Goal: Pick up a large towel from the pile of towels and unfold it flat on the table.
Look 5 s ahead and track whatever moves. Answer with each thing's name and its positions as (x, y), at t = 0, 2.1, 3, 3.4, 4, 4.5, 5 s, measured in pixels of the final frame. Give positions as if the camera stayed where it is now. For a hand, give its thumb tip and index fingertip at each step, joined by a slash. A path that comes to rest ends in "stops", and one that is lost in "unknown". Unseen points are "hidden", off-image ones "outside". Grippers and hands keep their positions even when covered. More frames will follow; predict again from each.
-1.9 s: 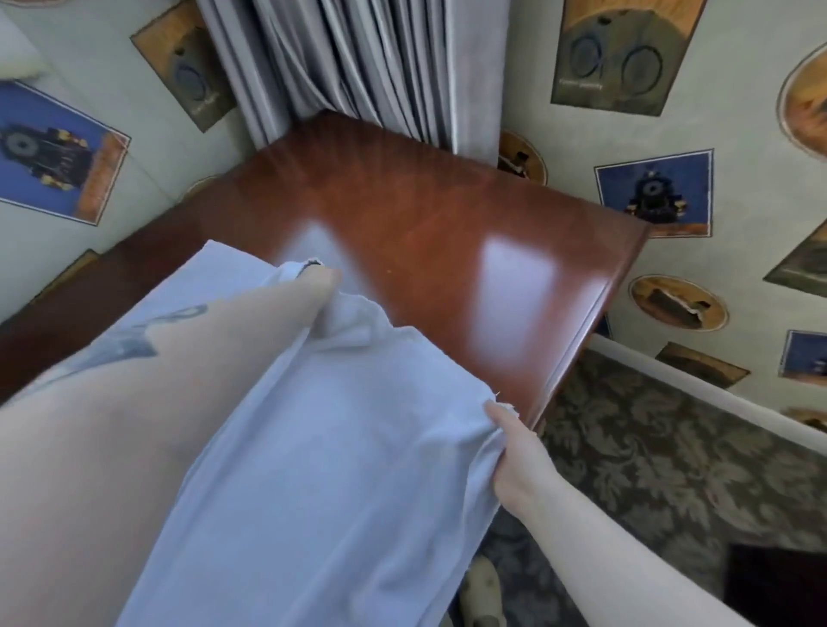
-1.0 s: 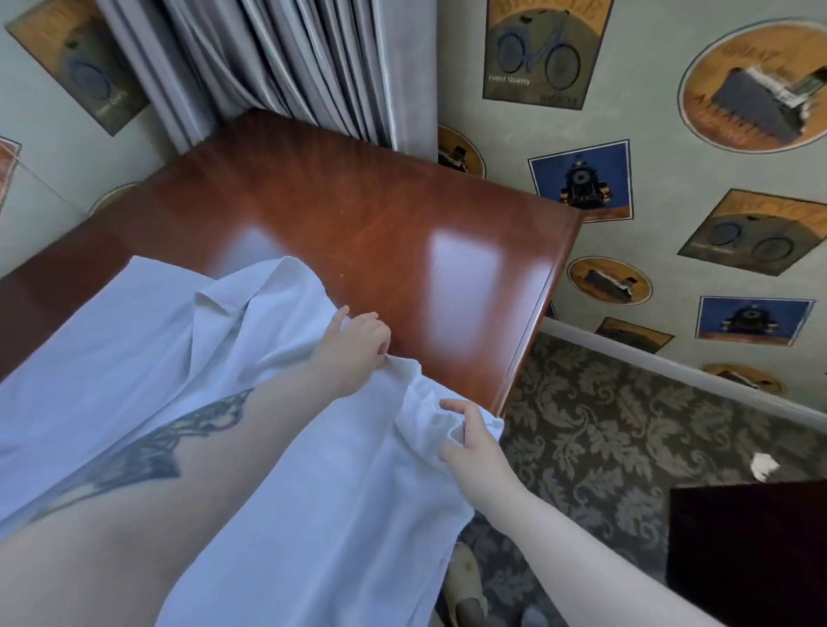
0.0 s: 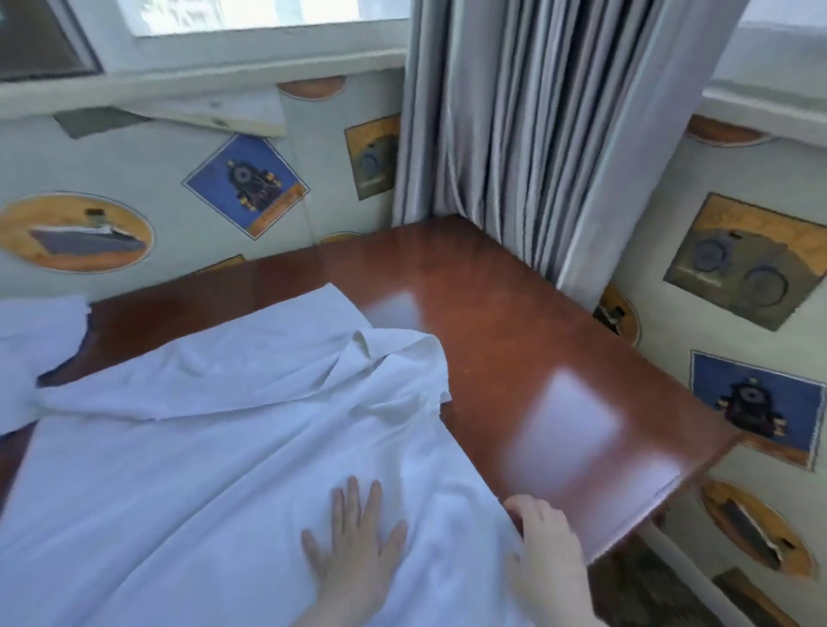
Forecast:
large white towel: (239, 478) hidden (241, 452) (235, 457) (234, 445) (248, 416) (256, 426)

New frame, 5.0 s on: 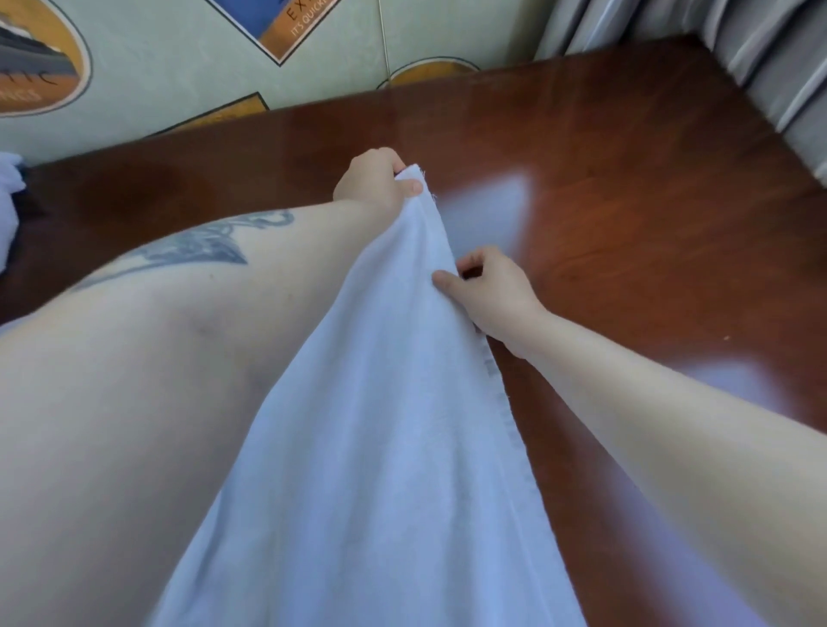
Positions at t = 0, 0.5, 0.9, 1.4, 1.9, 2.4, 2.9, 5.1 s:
large white towel: (265, 465) (269, 498) (237, 556) outside outside outside outside hidden
left hand: (416, 180)/(402, 178) (425, 209)/(439, 171) (485, 412)/(470, 351) (527, 566)/(489, 493) outside outside outside unknown
right hand: (433, 273)/(457, 270) (488, 358)/(501, 368) (516, 536)/(549, 544) outside outside outside outside unknown

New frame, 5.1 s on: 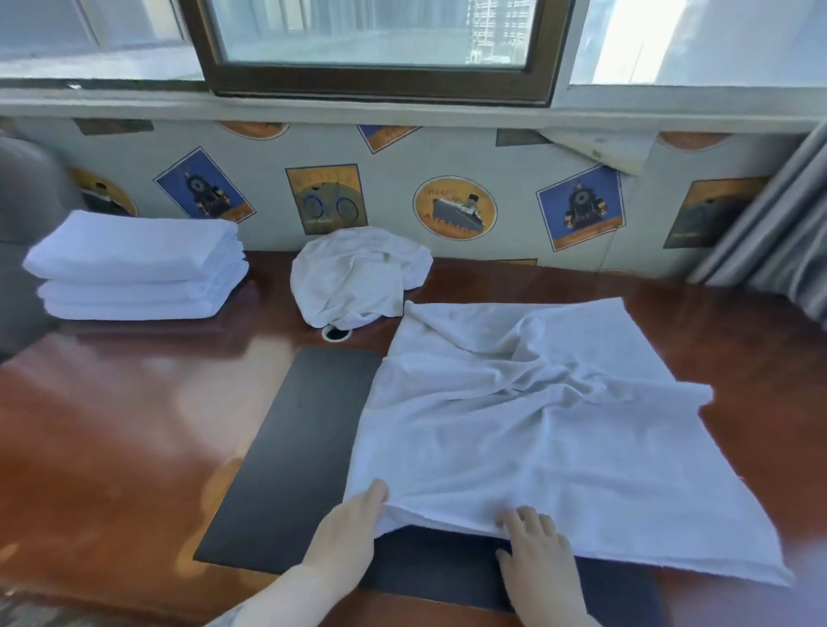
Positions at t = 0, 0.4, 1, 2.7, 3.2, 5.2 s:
large white towel: hidden (527, 423) (555, 445) (564, 451) (568, 462) (579, 459)

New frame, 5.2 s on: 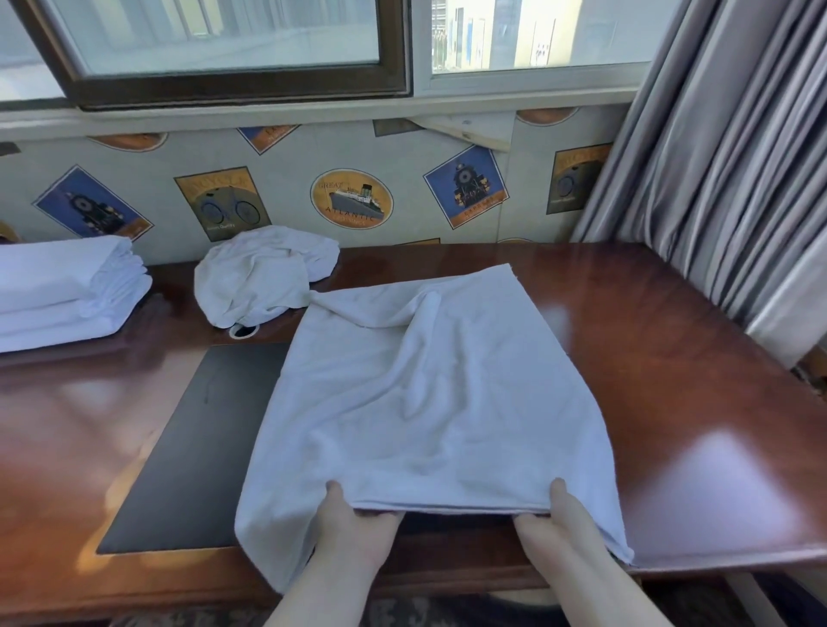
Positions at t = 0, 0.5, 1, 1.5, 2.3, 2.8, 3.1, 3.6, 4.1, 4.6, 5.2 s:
large white towel: (426, 394) (430, 408) (439, 383) (411, 355) (404, 366) (411, 356) (413, 357) (409, 358) (401, 357) (403, 354) (401, 347)
right hand: (551, 471)/(539, 462) (805, 384)/(773, 383) (559, 351)/(548, 347) (496, 285)/(487, 294) (355, 339)/(343, 319) (364, 328)/(368, 333) (315, 328)/(310, 319) (332, 321)/(318, 304) (318, 312)/(314, 314) (313, 300)/(314, 296) (311, 311)/(313, 298)

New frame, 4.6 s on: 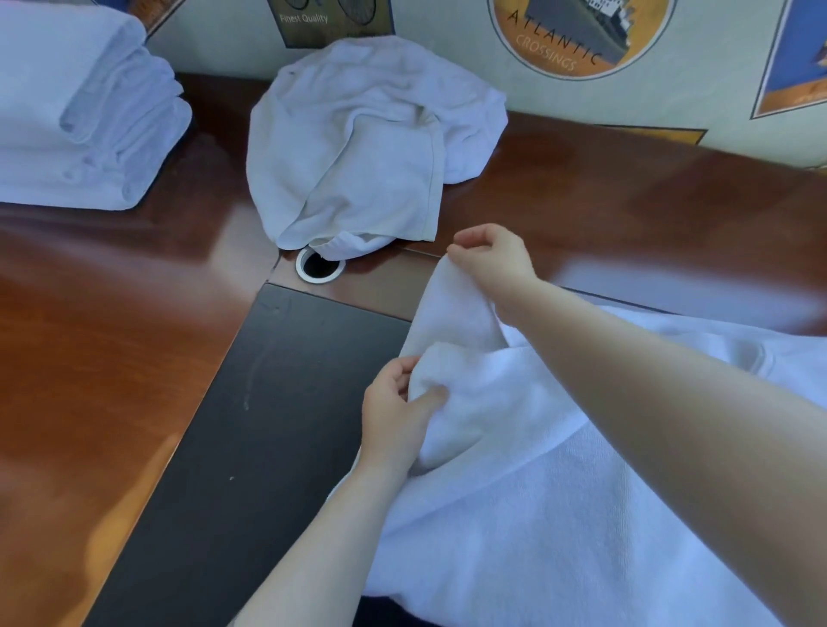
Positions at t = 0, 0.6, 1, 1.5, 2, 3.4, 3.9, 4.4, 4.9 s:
large white towel: (620, 472) (634, 478) (638, 486) (673, 504) (706, 578) hidden hidden hidden hidden
left hand: (444, 393)/(435, 364) (443, 309)/(442, 301) (455, 304)/(450, 297) (476, 307)/(461, 305) (403, 512)/(357, 534) unknown
right hand: (450, 252)/(452, 243) (444, 290)/(456, 265) (460, 285)/(463, 278) (460, 316)/(459, 310) (561, 242)/(565, 257) unknown

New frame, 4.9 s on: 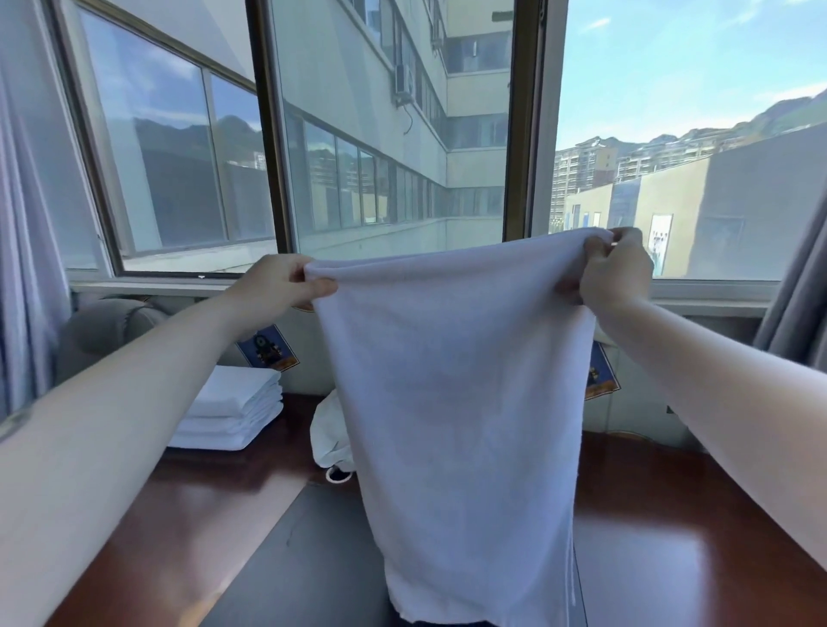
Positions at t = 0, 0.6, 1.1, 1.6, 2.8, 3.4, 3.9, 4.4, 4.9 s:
large white towel: (465, 433) (461, 434) (470, 430) (484, 382) (487, 537) (486, 604) (483, 611) (482, 624) (479, 613)
left hand: (335, 286)/(339, 280) (336, 257)/(336, 271) (370, 249)/(361, 268) (417, 244)/(416, 253) (367, 615)/(370, 617) outside outside outside (429, 585)/(450, 555)
right hand: (597, 236)/(601, 237) (614, 240)/(617, 236) (605, 244)/(608, 242) (583, 250)/(583, 251) outside outside outside outside outside

